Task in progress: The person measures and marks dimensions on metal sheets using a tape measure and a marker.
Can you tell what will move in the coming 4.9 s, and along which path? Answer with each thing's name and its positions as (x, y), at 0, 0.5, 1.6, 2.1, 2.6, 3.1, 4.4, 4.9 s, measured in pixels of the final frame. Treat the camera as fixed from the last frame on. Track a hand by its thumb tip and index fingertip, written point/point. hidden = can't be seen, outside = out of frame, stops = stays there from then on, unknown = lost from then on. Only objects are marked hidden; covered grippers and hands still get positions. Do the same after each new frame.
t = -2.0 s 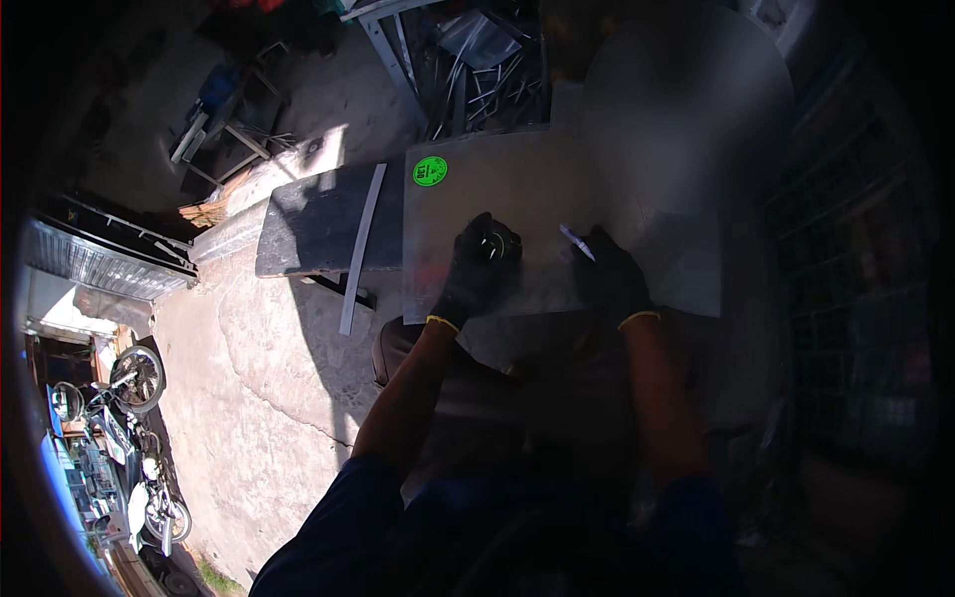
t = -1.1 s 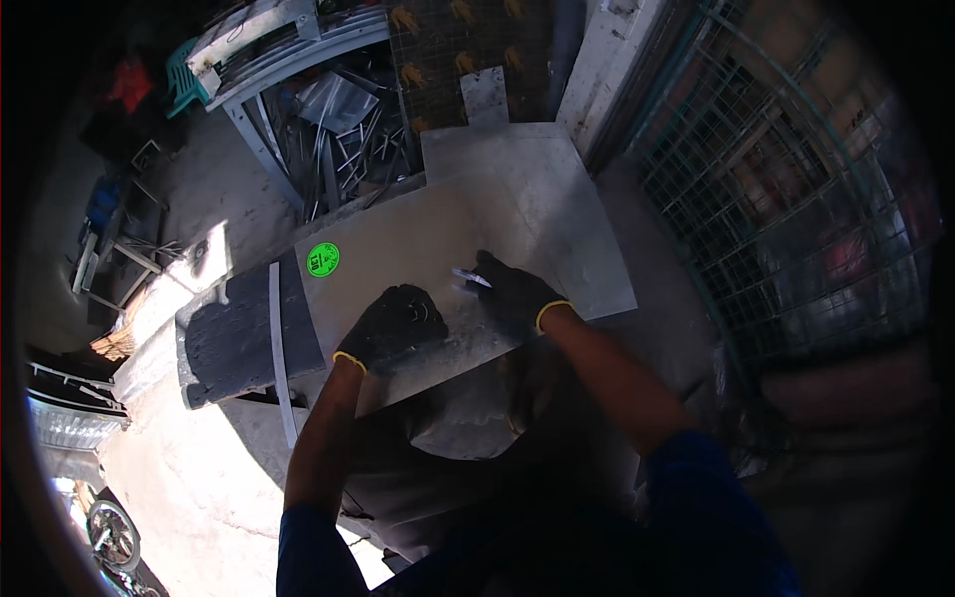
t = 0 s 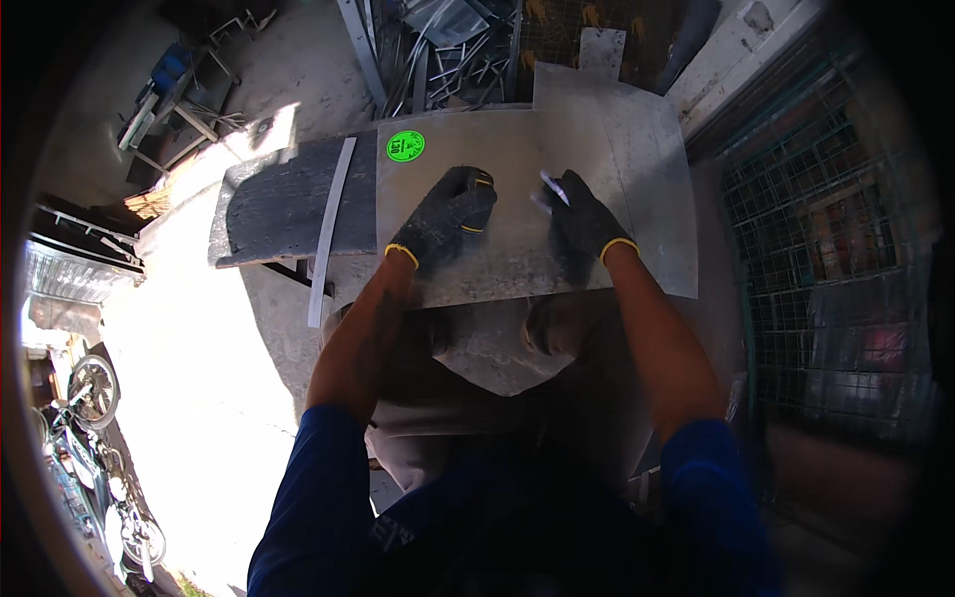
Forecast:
black and yellow tape measure: (476, 204) (467, 179) (453, 180) (392, 147) (395, 145) (405, 141) (415, 144) (410, 149)
white marker pen: (558, 191) (525, 149) (528, 137) (657, 142) (607, 133) (590, 128) (529, 118) (543, 118)
small translucent marker cap: (546, 178) (515, 132) (513, 117) (661, 133) (601, 119) (580, 113) (518, 108) (531, 107)
left hand: (486, 195)/(487, 184) (471, 155)/(478, 143) (458, 175)/(466, 161) (405, 149)/(404, 146) (401, 156)/(402, 149) (419, 153)/(410, 153) (404, 159)/(407, 154) (410, 162)/(405, 151)
right hand: (561, 197)/(559, 180) (512, 154)/(504, 157) (516, 149)/(516, 143) (639, 136)/(636, 144) (602, 132)/(609, 124) (588, 132)/(593, 116) (539, 133)/(544, 134) (547, 131)/(553, 132)

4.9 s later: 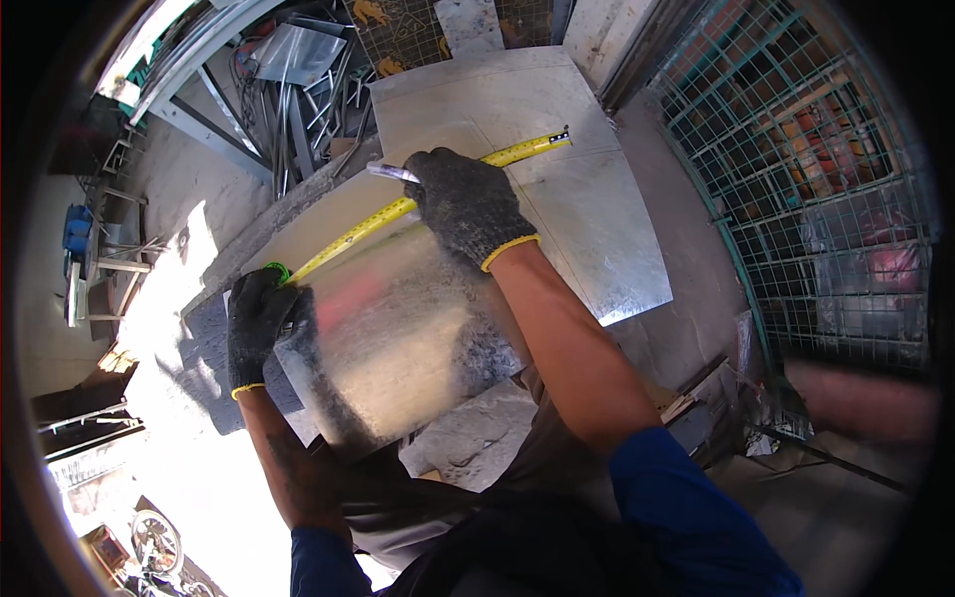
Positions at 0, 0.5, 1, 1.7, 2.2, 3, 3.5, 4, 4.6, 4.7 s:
black and yellow tape measure: (275, 298) (274, 307) (247, 271) (233, 284) (217, 288) (206, 296) (213, 298) (213, 302) (222, 294) (223, 293)
white marker pen: (400, 175) (422, 179) (419, 187) (407, 178) (399, 175) (389, 163) (397, 160) (411, 164) (426, 172) (426, 173)
small translucent marker cap: (379, 169) (401, 173) (399, 182) (389, 174) (381, 171) (368, 158) (375, 155) (392, 159) (406, 165) (408, 166)
left hand: (289, 295)/(280, 281) (301, 317)/(267, 284) (270, 266)/(237, 259) (267, 271)/(213, 273) (245, 267)/(206, 283) (235, 273)/(214, 285) (250, 275)/(229, 280) (245, 275)/(228, 279) (259, 271)/(228, 284) (258, 273)/(226, 287)
right hand: (412, 191)/(421, 184) (425, 193)/(434, 184) (421, 199)/(431, 189) (413, 188)/(419, 175) (407, 184)/(410, 171) (400, 175)/(398, 156) (407, 169)/(404, 151) (420, 174)/(414, 148) (431, 186)/(432, 144) (432, 186)/(435, 143)

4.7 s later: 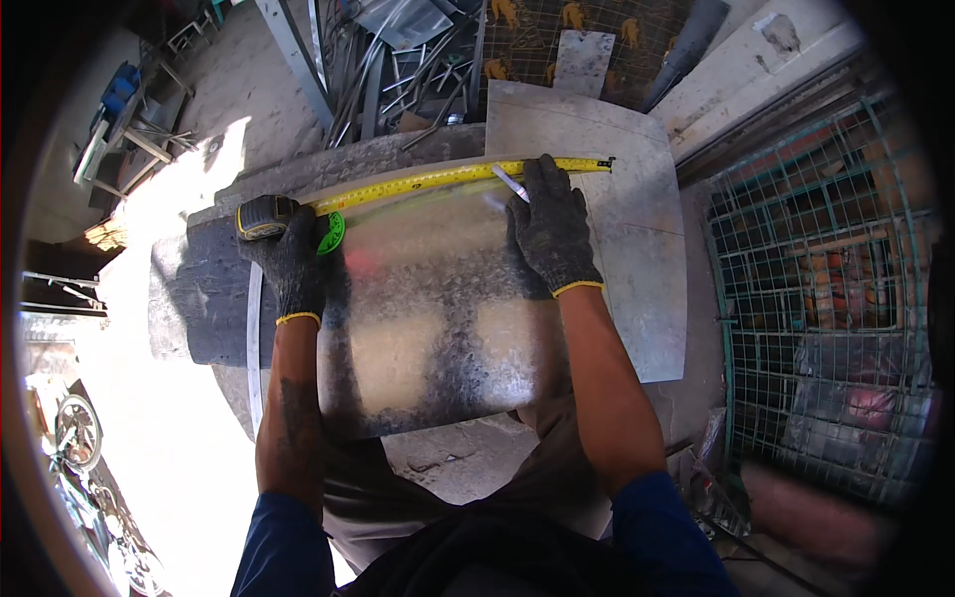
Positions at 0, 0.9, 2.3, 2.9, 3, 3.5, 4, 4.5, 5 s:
black and yellow tape measure: (266, 216) (278, 204) stops
white marker pen: (515, 188) (494, 195) (524, 254) (547, 219) (556, 209) (534, 137) (533, 146) (512, 141) (504, 139)
small translucent marker cap: (500, 173) (485, 186) (445, 259) stops
left hand: (310, 212)/(266, 211) (315, 213)/(269, 197) (316, 202)/(253, 186) (312, 203)/(252, 187) stops
right hand: (516, 202)/(534, 164) (495, 207)/(494, 200) (523, 285)/(516, 231) (544, 220)/(545, 183) (549, 210)/(557, 178) (496, 115)/(486, 118) (498, 122)/(489, 128) (467, 134)/(473, 138) (454, 143)/(468, 142)

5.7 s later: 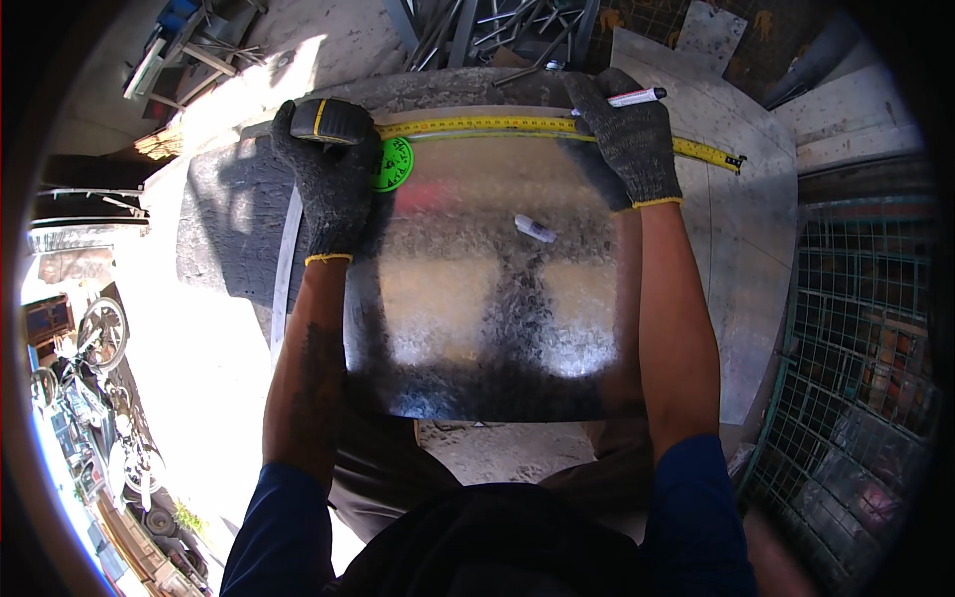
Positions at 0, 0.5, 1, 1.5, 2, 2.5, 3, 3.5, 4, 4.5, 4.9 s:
black and yellow tape measure: (330, 122) (331, 122) (330, 122) (337, 118) (292, 127) (312, 129) (318, 141) (476, 384) (498, 436) (284, 386) (295, 362)
white marker pen: (627, 100) (627, 100) (632, 100) (777, 109) (769, 325) (802, 370) (779, 339) (594, 473) (601, 502) (767, 404) (741, 401)
left hand: (374, 133)/(295, 107) (373, 132)/(294, 106) (372, 134)/(294, 107) (375, 128)/(299, 102) (351, 122)/(290, 118) (370, 134)/(284, 120) (379, 155)/(298, 127) (541, 419)/(459, 341) (539, 446)/(492, 403) (326, 350)/(269, 338) (333, 363)/(266, 347)
right hand: (570, 86)/(582, 91) (572, 85)/(581, 90) (577, 81)/(587, 91) (736, 56)/(711, 62) (775, 272)/(751, 249) (839, 322)/(821, 282) (792, 282)/(775, 255) (561, 450)/(572, 433) (588, 494)/(594, 481) (746, 395)/(751, 378) (733, 387)/(735, 369)

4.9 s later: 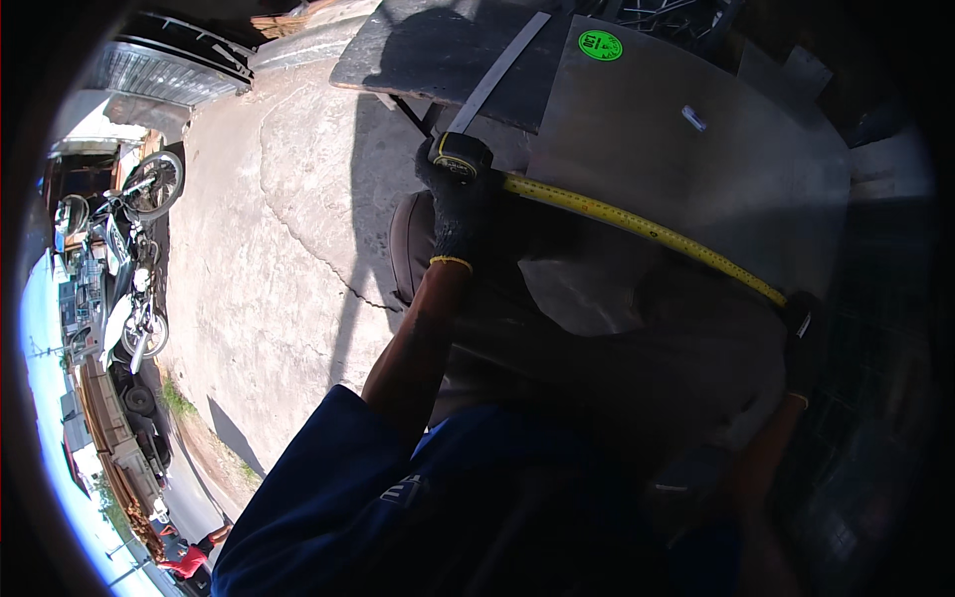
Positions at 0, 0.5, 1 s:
black and yellow tape measure: (461, 157) (480, 158) (482, 158)

